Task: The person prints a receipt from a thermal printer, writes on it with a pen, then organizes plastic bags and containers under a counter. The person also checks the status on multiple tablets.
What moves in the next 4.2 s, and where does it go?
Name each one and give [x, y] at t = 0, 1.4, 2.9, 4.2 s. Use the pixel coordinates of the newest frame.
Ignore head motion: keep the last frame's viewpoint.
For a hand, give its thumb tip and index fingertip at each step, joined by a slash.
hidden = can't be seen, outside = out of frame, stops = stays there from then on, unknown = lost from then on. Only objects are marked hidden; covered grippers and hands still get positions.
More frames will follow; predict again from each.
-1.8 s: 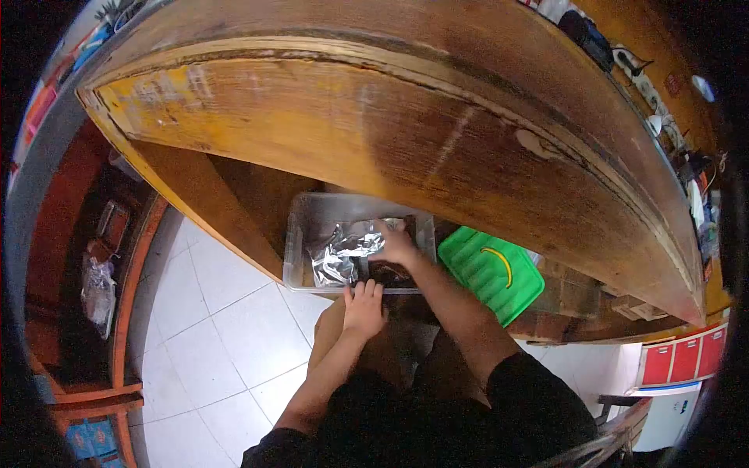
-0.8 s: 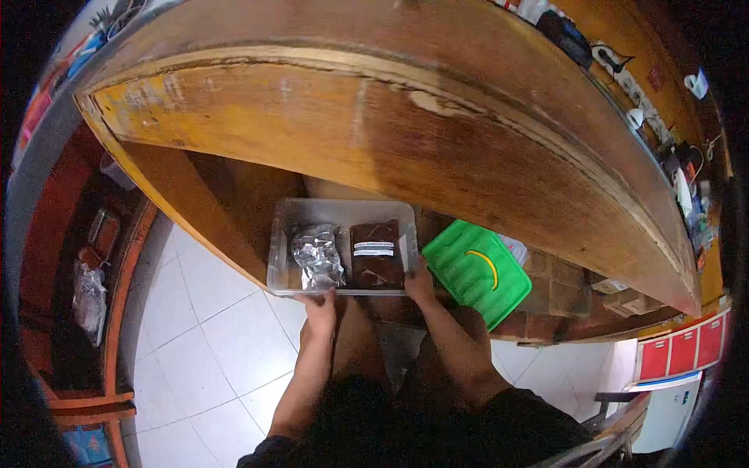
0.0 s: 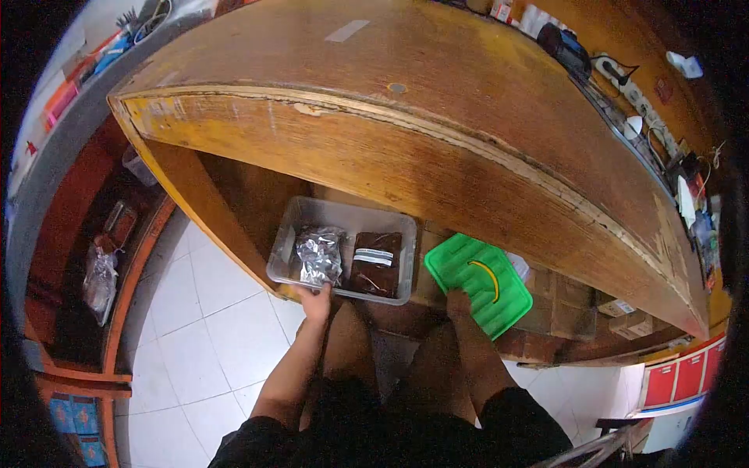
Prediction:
clear plastic container: [344, 249] [343, 291] [479, 311] [479, 311]
green lid with yellow handle: [480, 282] [358, 264] [490, 286] [490, 286]
left hand: [326, 283]/[295, 278] [310, 279]/[303, 274] [354, 224]/[351, 217] [324, 273]/[308, 263]
right hand: [448, 300]/[452, 291] [406, 269]/[422, 265] [508, 344]/[511, 338] [368, 256]/[370, 253]

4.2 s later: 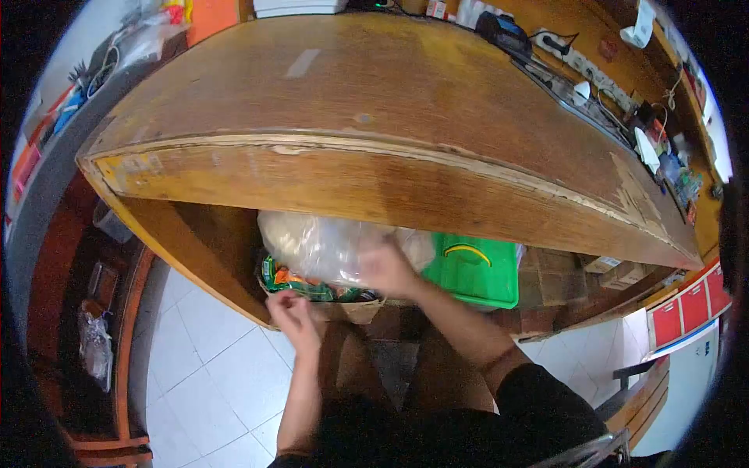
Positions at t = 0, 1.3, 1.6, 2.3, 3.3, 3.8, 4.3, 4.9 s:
clear bag of pale food: [398, 249] [547, 287] [560, 290] [575, 289] stops
clear bag of pale food: [314, 246] [393, 266] [365, 287] [561, 299] [544, 320] [558, 300] hidden hidden
clear bag of dark green items: hidden hidden hidden hidden hidden [389, 286] [589, 298] [555, 295]
left hand: [313, 297]/[295, 290] [385, 236]/[372, 211] [360, 236]/[354, 226] [546, 314]/[551, 296] [386, 284]/[385, 265] [415, 240]/[399, 220] [593, 338]/[600, 329] [327, 282]/[308, 256]
right hand: [352, 271]/[353, 268] [576, 262]/[570, 261] [591, 246]/[592, 241] [525, 333]/[500, 308] [554, 329]/[550, 324] [471, 323]/[485, 291] [544, 320]/[554, 313] [540, 313]/[548, 312]

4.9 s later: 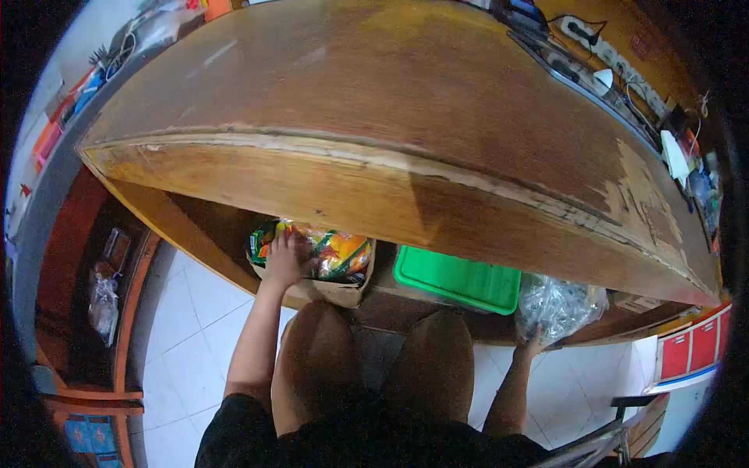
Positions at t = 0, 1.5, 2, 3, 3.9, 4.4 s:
cardboard box: [314, 269] [314, 269] [314, 269] [303, 261] [313, 246] [313, 246]
clear bag of dark green items: [558, 308] [540, 302] stops
green and orange snack packet: [275, 243] [272, 356] hidden hidden hidden hidden
green and orange snack packet: hidden [268, 248] [268, 248] [268, 248] [282, 213] [210, 308]
clear bag of snack packets: [335, 254] [335, 254] [335, 254] [318, 243] [332, 236] [286, 269]
left hand: [311, 262]/[294, 234] [275, 377]/[280, 355] unknown
right hand: [539, 326]/[549, 325] [312, 353]/[308, 344] [322, 369]/[317, 354] [349, 233]/[357, 224] [377, 198]/[382, 183] [361, 292]/[401, 308]

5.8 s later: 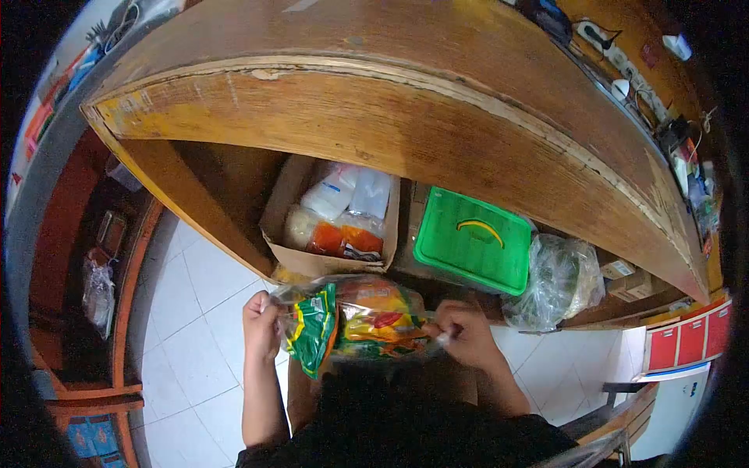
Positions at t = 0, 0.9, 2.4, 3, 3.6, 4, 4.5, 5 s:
green and orange snack packet: [311, 328] [330, 324] [331, 324] [329, 326] [330, 324] [329, 323] [340, 318] [316, 362]
clear bag of snack packets: [374, 316] [372, 303] [383, 310] [387, 308] [379, 306] [371, 309] [392, 313] [392, 312]
small white plastic pack: [331, 192] [331, 192] [373, 231] [480, 243] stops
left hand: [281, 305]/[268, 313] [316, 307]/[312, 317] [316, 307]/[313, 314] [316, 308]/[312, 315] [319, 304]/[315, 312] [317, 305]/[313, 313] [344, 330]/[319, 309] [287, 367]/[290, 363]
right hand: [428, 329]/[454, 334] [354, 203]/[345, 188] [403, 229]/[407, 228] [407, 210]/[412, 194] [315, 232]/[315, 230] [398, 322]/[386, 295] [451, 330]/[441, 303] [442, 338]/[433, 318]

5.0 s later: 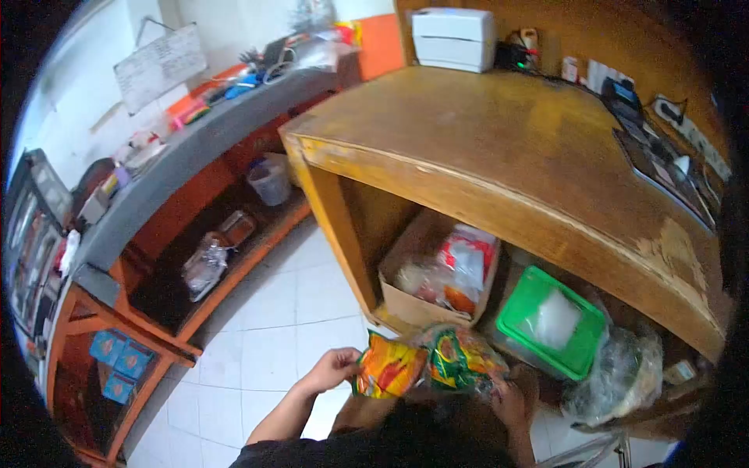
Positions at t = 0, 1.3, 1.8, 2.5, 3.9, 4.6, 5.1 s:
cardboard box: [440, 275] [440, 275] [440, 275] [440, 275] [440, 275] [438, 295] [444, 279]
green and orange snack packet: [389, 366] [226, 96] stops
clear bag of snack packets: [462, 360] [460, 359] [453, 371] [440, 363] [417, 276] [442, 250] [442, 250]
left hand: [363, 368]/[366, 366] [419, 351]/[415, 340] [396, 375]/[400, 384] [369, 370]/[388, 359] [352, 236]/[361, 231] [427, 317]/[419, 291] [425, 316]/[413, 293]
right hand: [495, 395]/[493, 375] [500, 385]/[504, 372] [490, 399]/[478, 395] [402, 394]/[401, 381] [495, 408]/[509, 394] stops

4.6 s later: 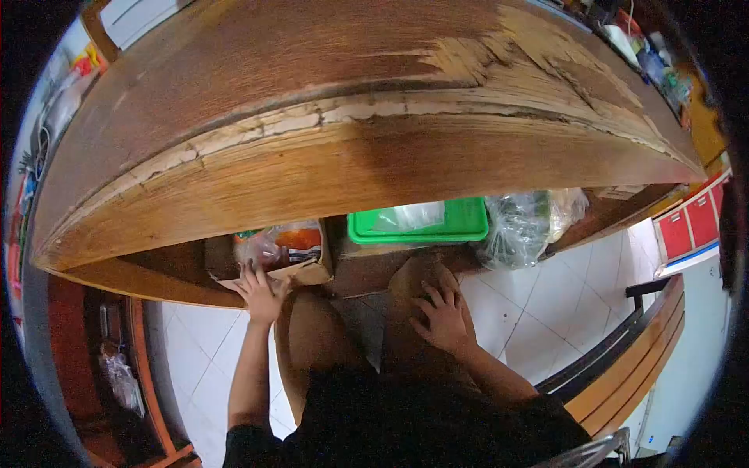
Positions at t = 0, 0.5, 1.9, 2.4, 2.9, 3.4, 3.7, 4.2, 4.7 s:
cardboard box: [272, 257] [274, 233] [264, 245] stops
clear bag of dark green items: [516, 228] [516, 228] [516, 228] [516, 228] [516, 228] [516, 228] [516, 228] [519, 213] [520, 254]
small white plastic pack: [415, 215] [415, 215] [410, 195] [409, 206] [261, 396] hidden hidden hidden hidden
left hand: [280, 283]/[255, 265] [283, 278]/[255, 268] [285, 285]/[260, 277] [292, 287]/[265, 271] [266, 399]/[262, 372] unknown
right hand: [415, 321]/[416, 300] [414, 323]/[417, 301] [406, 235]/[421, 207] [420, 218]/[421, 211] [386, 331]/[379, 330] [364, 333]/[357, 322] [396, 328]/[391, 316] [503, 243]/[523, 221] [554, 240]/[557, 231]

